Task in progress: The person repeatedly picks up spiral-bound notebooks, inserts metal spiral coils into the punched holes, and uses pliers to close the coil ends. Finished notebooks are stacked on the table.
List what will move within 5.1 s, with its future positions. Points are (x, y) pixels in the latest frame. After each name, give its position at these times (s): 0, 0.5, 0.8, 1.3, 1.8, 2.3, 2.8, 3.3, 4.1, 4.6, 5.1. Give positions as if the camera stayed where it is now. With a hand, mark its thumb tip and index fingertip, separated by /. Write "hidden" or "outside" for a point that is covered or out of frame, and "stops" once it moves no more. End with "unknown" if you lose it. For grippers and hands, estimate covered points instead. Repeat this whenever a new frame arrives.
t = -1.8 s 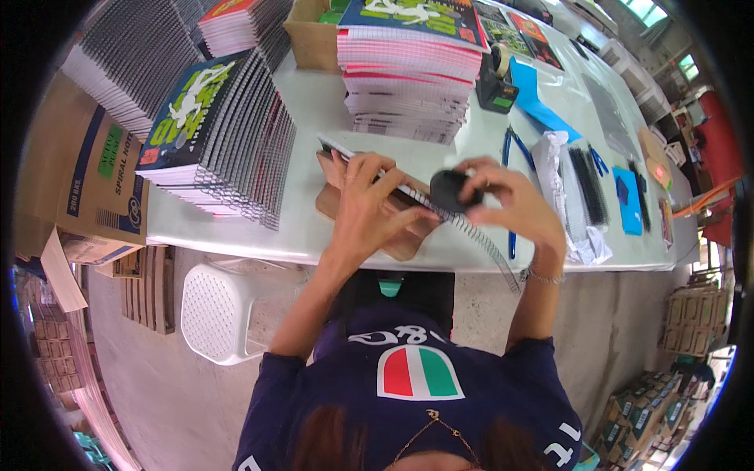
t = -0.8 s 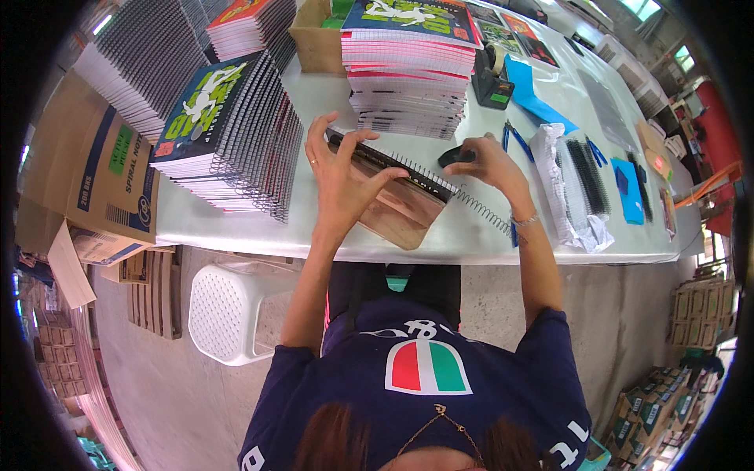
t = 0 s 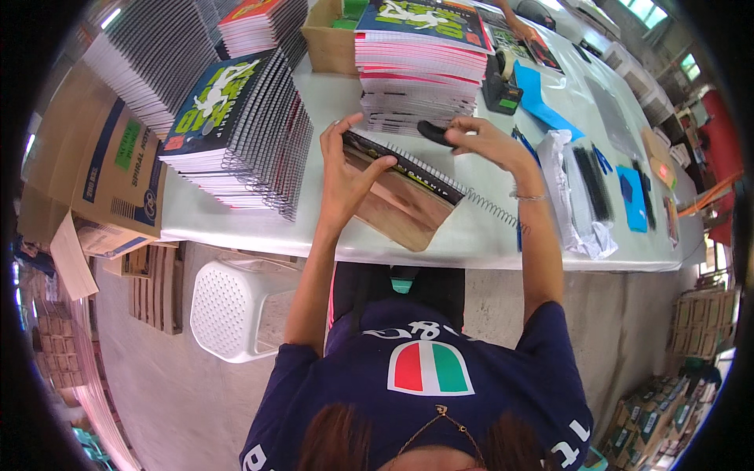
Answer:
blue notebook with green and white cover art: (403, 165) (396, 162) (398, 162) (394, 162) (398, 162) (399, 163) (423, 164) (428, 165) (434, 167) (434, 165) (211, 72)
metal spiral coil: (454, 186) (438, 178) (434, 174) (422, 171) (415, 161) (406, 157) (427, 154) (432, 158) (434, 160) (437, 156) (268, 70)
black rubber pad: (437, 133) (408, 138) (414, 133) (390, 135) (401, 122) (375, 116) (398, 144) stops
wooden notebook stand: (398, 208) (391, 207) (394, 206) (392, 204) (393, 204) (395, 205) (418, 200) (421, 200) (439, 198) (419, 201) (419, 195)
blue-handled pliers: (520, 233) (520, 233) (520, 233) (520, 233) (520, 233) (520, 233) (520, 233) (518, 212) (372, 235) (508, 195) (519, 196)
left hand: (394, 160)/(357, 116) (371, 150)/(344, 116) (368, 146)/(349, 115) (361, 142)/(347, 113) (358, 137)/(347, 110) (359, 139)/(346, 108) (374, 163)/(359, 152) (382, 169)/(377, 156) (369, 178)/(378, 160) (370, 173)/(377, 153) (144, 108)/(144, 105)
right hand: (448, 144)/(456, 142) (437, 129)/(419, 136) (423, 128)/(423, 141) (407, 130)/(400, 132) (390, 131)/(418, 133) (376, 109)/(396, 131) (475, 175)/(491, 157) (518, 204)/(531, 191) (372, 204)/(378, 190) (520, 165)/(525, 158) (517, 163)/(520, 151)

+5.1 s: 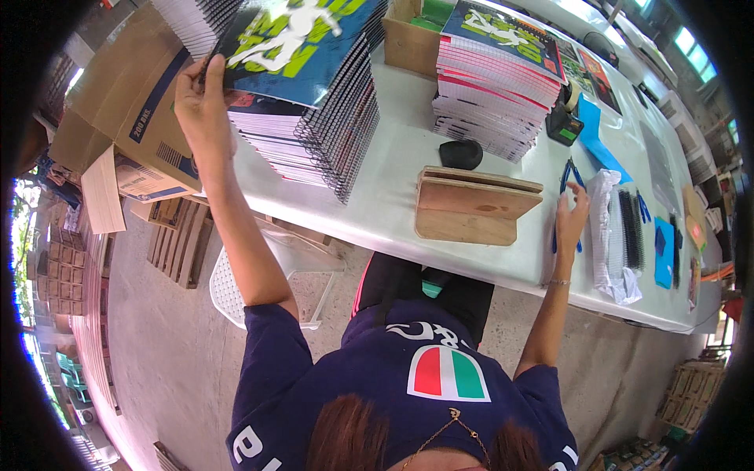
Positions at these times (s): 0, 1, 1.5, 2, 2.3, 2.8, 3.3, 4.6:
blue notebook with green and white cover art: (295, 41) (290, 72) (291, 73) (299, 69) stops
metal spiral coil: (351, 53) (332, 75) stops
wooden notebook stand: (474, 206) (474, 206) (474, 206) (474, 206) (474, 206) (449, 205) (443, 198) (424, 192)
blue notebook with green and white cover art: (504, 35) (503, 35) (520, 43) (576, 141) (567, 171) (458, 174) (451, 167) (441, 167)
left hand: (219, 60)/(218, 58) (212, 85)/(239, 78) (210, 88)/(237, 77) (192, 112)/(198, 94) (361, 164)/(359, 135) (417, 175)/(403, 137) (410, 158)/(384, 117) (507, 203)/(502, 191)
right hand: (565, 194)/(570, 183) (555, 63)/(548, 70) (575, 75)/(570, 75) (579, 184)/(583, 178) (576, 208)/(576, 203) (594, 209)/(598, 198) (610, 229)/(613, 230) (530, 206)/(530, 195)

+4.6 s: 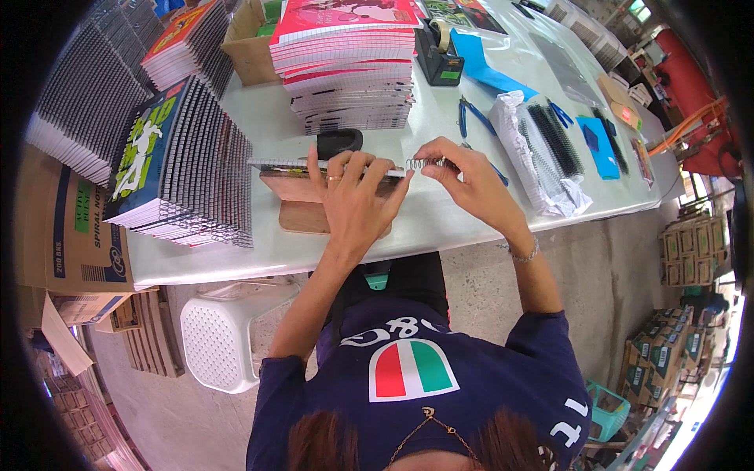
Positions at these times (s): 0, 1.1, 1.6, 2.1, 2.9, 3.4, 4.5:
black rubber pad: (339, 142) (339, 142) (339, 142) (340, 143) (410, 144) (415, 162) (407, 176)
wooden notebook stand: (318, 200) (318, 200) (323, 204) (320, 204) (323, 204) (324, 205) (331, 209)
metal spiral coil: (430, 166) (431, 177) (450, 199) (439, 203) (443, 190) (448, 201) (449, 215)
left hand: (401, 177)/(390, 168) (400, 181)/(390, 164) (399, 194)/(401, 179) (399, 199)/(401, 184) (396, 196)/(399, 177) (401, 199)/(398, 176) (380, 197)/(362, 178)
right hand: (426, 170)/(422, 159) (424, 181)/(420, 172) (419, 170)/(413, 175) (359, 162)/(348, 146) (410, 169)/(420, 157) (449, 158)/(420, 160) (431, 206)/(425, 187)

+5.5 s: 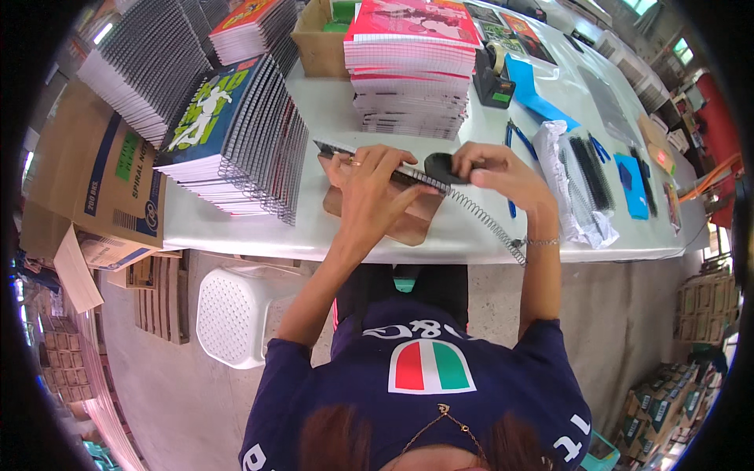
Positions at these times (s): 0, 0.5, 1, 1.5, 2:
black rubber pad: (444, 167) (440, 159) (437, 149) (427, 157) (439, 147)
metal spiral coil: (474, 208) (471, 200) (464, 187) stops
left hand: (421, 191)/(409, 167) (420, 186)/(401, 163) (409, 177)/(379, 155) stops
right hand: (465, 183)/(459, 180) (439, 171)/(445, 166) (449, 146)/(444, 152) (450, 136)/(436, 153) (459, 135)/(446, 146)

